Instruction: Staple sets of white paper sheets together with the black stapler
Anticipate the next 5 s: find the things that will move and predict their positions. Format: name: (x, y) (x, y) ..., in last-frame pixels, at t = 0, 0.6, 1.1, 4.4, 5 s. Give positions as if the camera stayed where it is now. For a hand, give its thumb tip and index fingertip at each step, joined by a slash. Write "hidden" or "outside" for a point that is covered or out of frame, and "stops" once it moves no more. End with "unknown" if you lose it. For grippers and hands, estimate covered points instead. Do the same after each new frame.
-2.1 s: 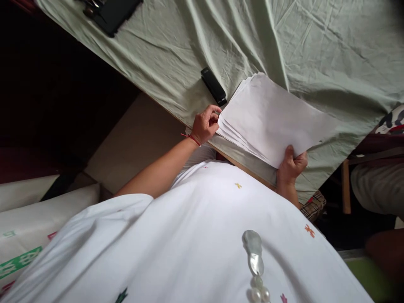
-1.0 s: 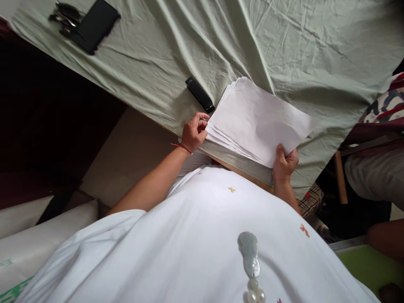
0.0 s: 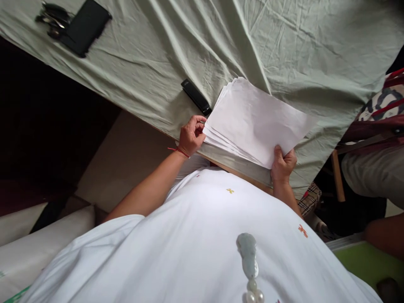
stack of white paper sheets: (256, 123) (255, 123) (254, 123) (253, 132) (253, 130)
left hand: (204, 136)/(205, 123) (207, 127)/(204, 118) (210, 120)/(209, 123) (214, 126)/(211, 126) (215, 124)/(210, 125)

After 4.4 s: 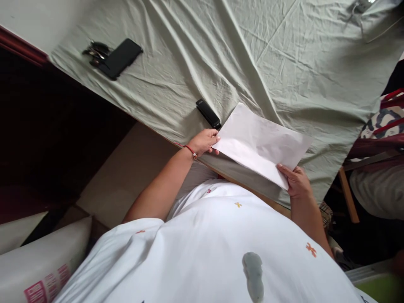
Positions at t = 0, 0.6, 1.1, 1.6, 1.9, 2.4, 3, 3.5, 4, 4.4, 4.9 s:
stack of white paper sheets: (261, 146) (261, 145) (264, 140) (264, 136) (264, 135) (263, 136) (272, 148) (263, 148) (266, 144) stops
left hand: (224, 140)/(221, 141) (225, 139)/(221, 140) (217, 139)/(213, 133) (210, 130)/(206, 127) (203, 130)/(211, 117) (205, 133)/(218, 121) (203, 129)/(208, 126) (221, 142)/(218, 147) (219, 142)/(216, 145) (218, 144)/(217, 139) (218, 140)/(215, 144)

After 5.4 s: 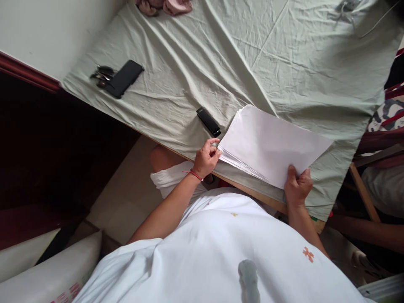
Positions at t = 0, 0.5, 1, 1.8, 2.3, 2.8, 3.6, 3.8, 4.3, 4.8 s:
left hand: (221, 152)/(219, 142) (220, 146)/(219, 145) (220, 146)/(218, 150) (217, 147)/(218, 144) (220, 145)/(219, 149) stops

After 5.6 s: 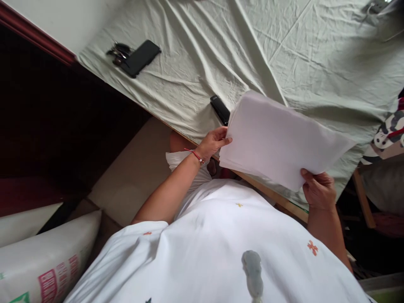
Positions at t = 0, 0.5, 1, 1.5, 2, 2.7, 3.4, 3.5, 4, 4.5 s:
stack of white paper sheets: (281, 140) (303, 149) (297, 147) (298, 155) (286, 136) (284, 143) (276, 137) (275, 137) (271, 136) (275, 136)
left hand: (235, 141)/(236, 134) (247, 128)/(245, 115) (243, 147)/(239, 142) (242, 150)/(239, 146) unknown

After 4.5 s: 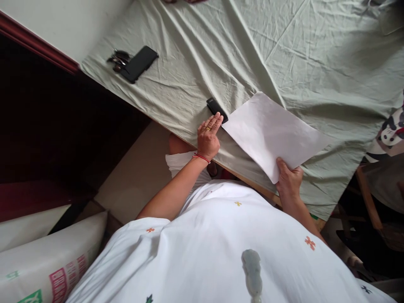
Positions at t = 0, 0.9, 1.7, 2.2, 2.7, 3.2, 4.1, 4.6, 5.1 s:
stack of white paper sheets: (273, 136) (277, 144) (269, 147) (273, 143) (274, 141) stops
left hand: (216, 133)/(223, 116) (217, 130)/(218, 120) (230, 139)/(227, 142) (230, 140)/(228, 142) (232, 139)/(226, 145) (232, 140)/(226, 143) (229, 144)/(229, 138) (229, 140)/(228, 136) (230, 143)/(229, 136)
right hand: (278, 157)/(281, 158) (286, 167)/(292, 165) (294, 162)/(297, 160) (297, 162)/(299, 161) stops

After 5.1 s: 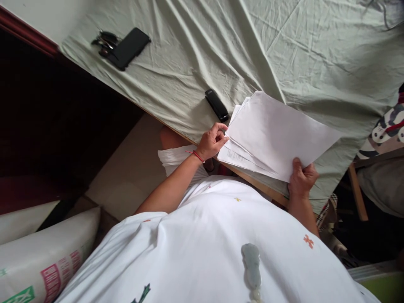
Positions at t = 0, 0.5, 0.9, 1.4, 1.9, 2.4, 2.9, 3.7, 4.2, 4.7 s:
left hand: (228, 139)/(227, 131) (225, 142)/(224, 128) (227, 141)/(226, 128) (226, 143)/(225, 127) (227, 139)/(228, 131) (225, 131)/(224, 128) stops

